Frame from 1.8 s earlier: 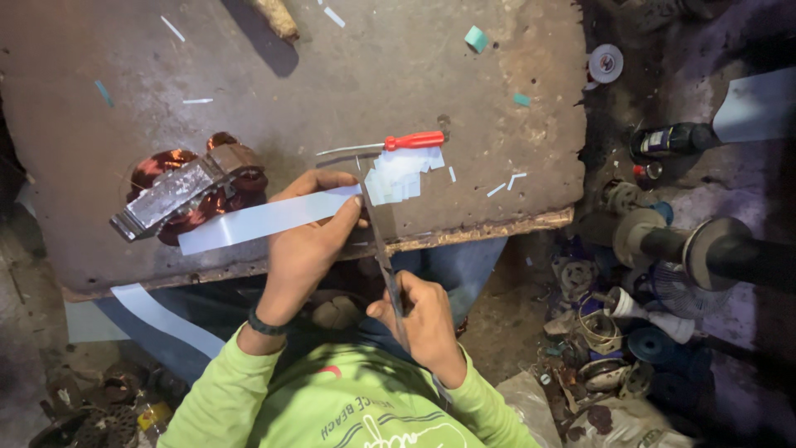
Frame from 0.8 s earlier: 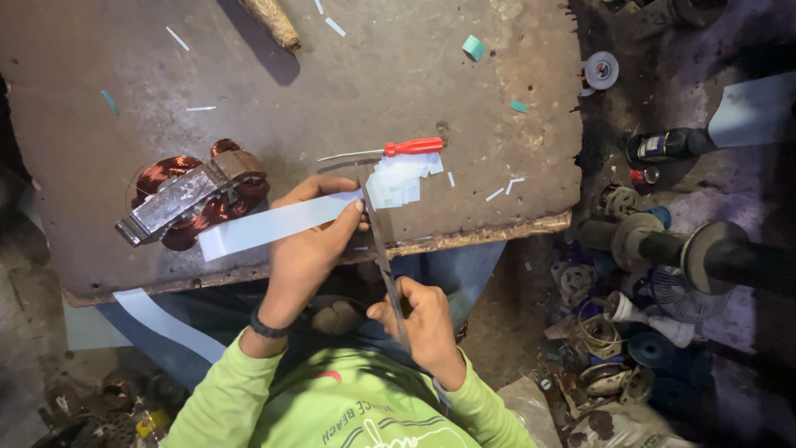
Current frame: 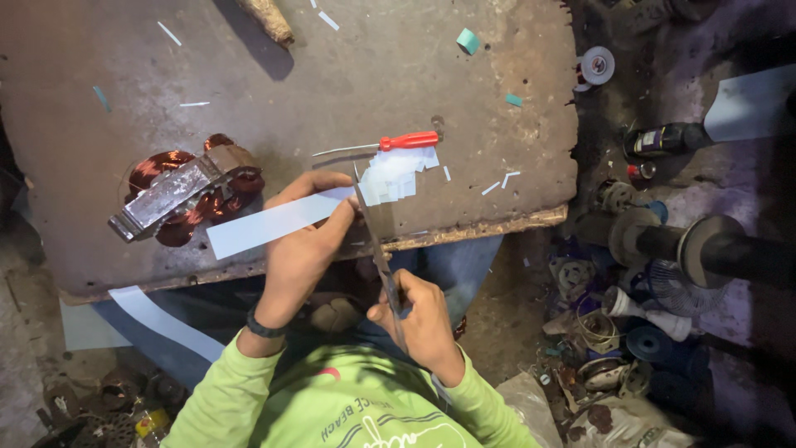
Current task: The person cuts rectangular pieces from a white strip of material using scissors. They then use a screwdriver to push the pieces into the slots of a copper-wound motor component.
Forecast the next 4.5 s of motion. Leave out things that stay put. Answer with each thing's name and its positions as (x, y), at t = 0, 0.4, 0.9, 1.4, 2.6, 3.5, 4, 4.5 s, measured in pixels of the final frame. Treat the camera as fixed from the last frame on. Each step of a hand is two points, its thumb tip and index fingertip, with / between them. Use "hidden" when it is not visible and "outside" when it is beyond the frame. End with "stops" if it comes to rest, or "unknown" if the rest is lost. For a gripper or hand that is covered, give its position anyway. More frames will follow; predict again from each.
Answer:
white insulation strip: (281, 220) (288, 215) (288, 213) (294, 209) (304, 202) (313, 201) (321, 198) (326, 195)
left hand: (352, 198)/(350, 185) (355, 196)/(353, 181) (344, 193)/(341, 181) (352, 196)/(350, 181) (340, 190)/(333, 176) (344, 193)/(339, 181) (349, 194)/(349, 181) (341, 188)/(336, 176)

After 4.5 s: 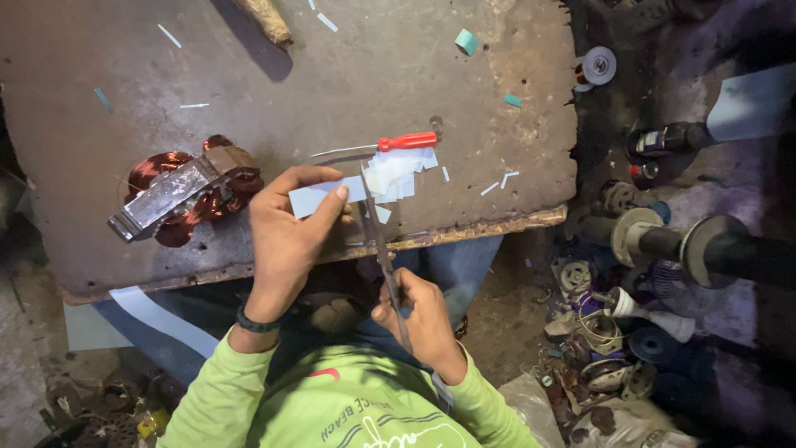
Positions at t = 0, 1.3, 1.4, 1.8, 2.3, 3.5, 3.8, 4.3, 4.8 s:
white insulation strip: (327, 195) (340, 197) (339, 197) (343, 198) (345, 188) (354, 187) stops
left hand: (343, 188)/(338, 176) (355, 198)/(354, 183) (356, 198)/(353, 181) (358, 200)/(357, 184) (343, 189)/(342, 174) (347, 186)/(344, 172) (352, 195)/(351, 178) (354, 197)/(355, 178) (358, 191)/(356, 177)

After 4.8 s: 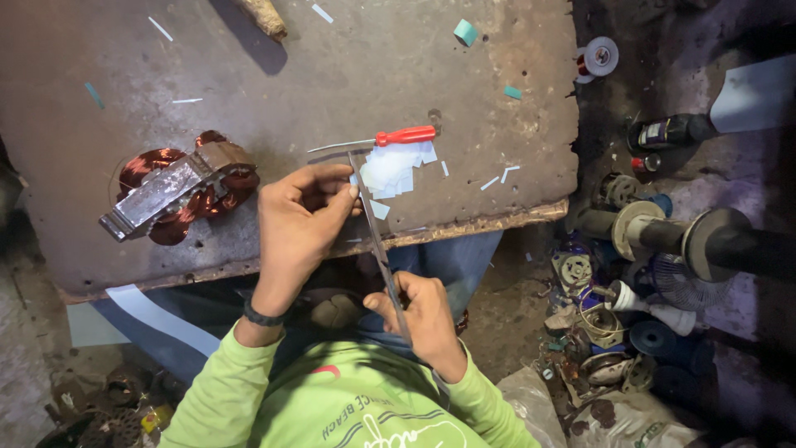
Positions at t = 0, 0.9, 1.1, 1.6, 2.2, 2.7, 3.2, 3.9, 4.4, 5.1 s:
large metal scissors: (381, 253) (420, 147) (384, 247) (302, 320) (427, 271) (409, 281) (378, 325) (421, 306) (417, 300) (384, 268)
white insulation strip: (169, 326) (169, 326) (169, 326) (198, 354) (213, 373) (228, 365) (230, 359) (232, 380) (230, 384) (262, 249)
left hand: (352, 187)/(351, 173) (190, 340)/(133, 336) (199, 325)/(135, 321) (251, 341)/(248, 336) (260, 348)/(256, 302) (327, 287)/(317, 269) (339, 277)/(334, 258) (341, 304)/(345, 288) (339, 300)/(334, 282) (355, 209)/(351, 192)
right hand: (365, 298)/(389, 309) (374, 183)/(438, 183) (341, 269)/(376, 262) (295, 372)/(305, 335) (383, 333)/(405, 320) (374, 332)/(397, 308) (364, 378)/(388, 368) (395, 342)/(391, 337) (375, 343)/(393, 325) (372, 320)/(395, 321)

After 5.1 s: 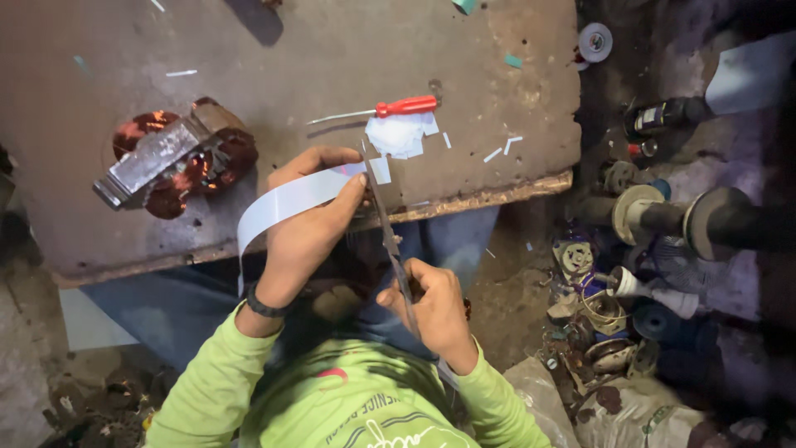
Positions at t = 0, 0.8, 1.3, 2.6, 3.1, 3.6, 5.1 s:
white insulation strip: (279, 204) (269, 195) (275, 208) (277, 208) (264, 198) (265, 205) (259, 202)
left hand: (363, 178)/(359, 162) (342, 163)/(346, 148) (351, 175)/(347, 159) (350, 174)/(348, 158) (336, 162)/(340, 149) (341, 171)/(340, 156) (332, 162)/(327, 148)
right hand: (379, 292)/(402, 293) (381, 288)/(393, 295) (369, 292)/(393, 287) (366, 287)/(389, 283) (373, 281)/(389, 289) (364, 286)/(389, 278) (365, 285)/(388, 278)

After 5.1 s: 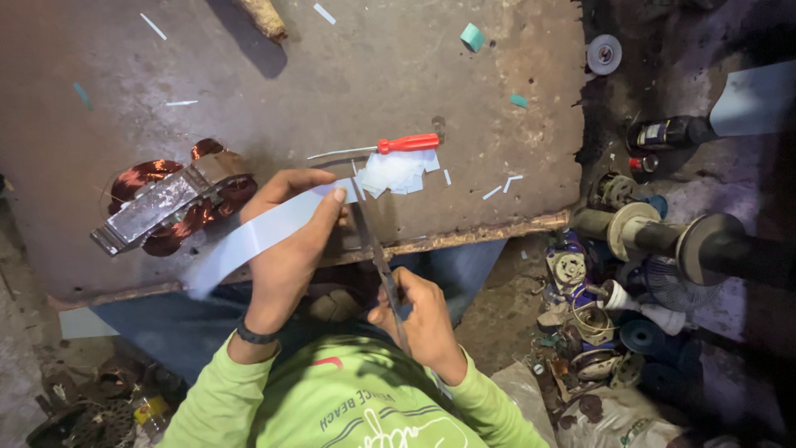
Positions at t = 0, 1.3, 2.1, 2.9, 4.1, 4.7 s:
white insulation strip: (264, 231) (222, 239) (240, 231) (257, 228) (280, 221) (282, 214)

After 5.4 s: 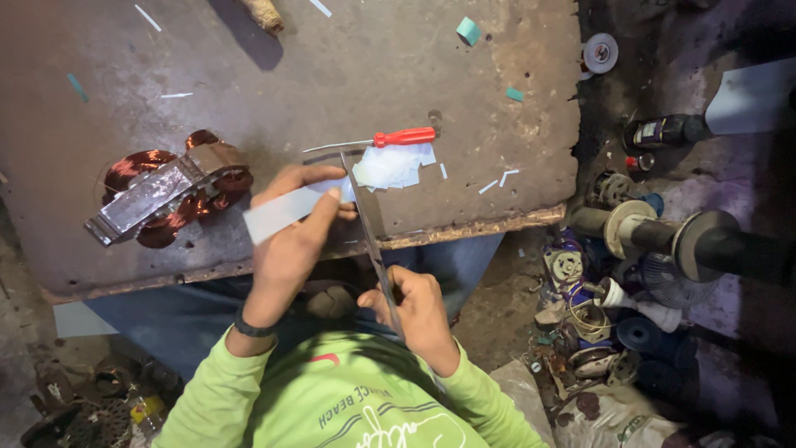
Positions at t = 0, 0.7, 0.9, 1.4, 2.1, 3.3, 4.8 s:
white insulation strip: (296, 208) (305, 205) (302, 202) (309, 205) (311, 202) (340, 205) (346, 189)
left hand: (337, 191)/(339, 175) (342, 194)/(340, 178) (332, 189)/(335, 173) (344, 199)/(342, 183) (337, 194)/(331, 179) (346, 202)/(334, 181) (355, 217)/(357, 209)
right hand: (362, 297)/(382, 304) (358, 295)/(380, 304) (358, 295)/(383, 296) (354, 304)/(383, 293) (358, 302)/(381, 293) (365, 301)/(382, 295) (367, 322)/(379, 308)

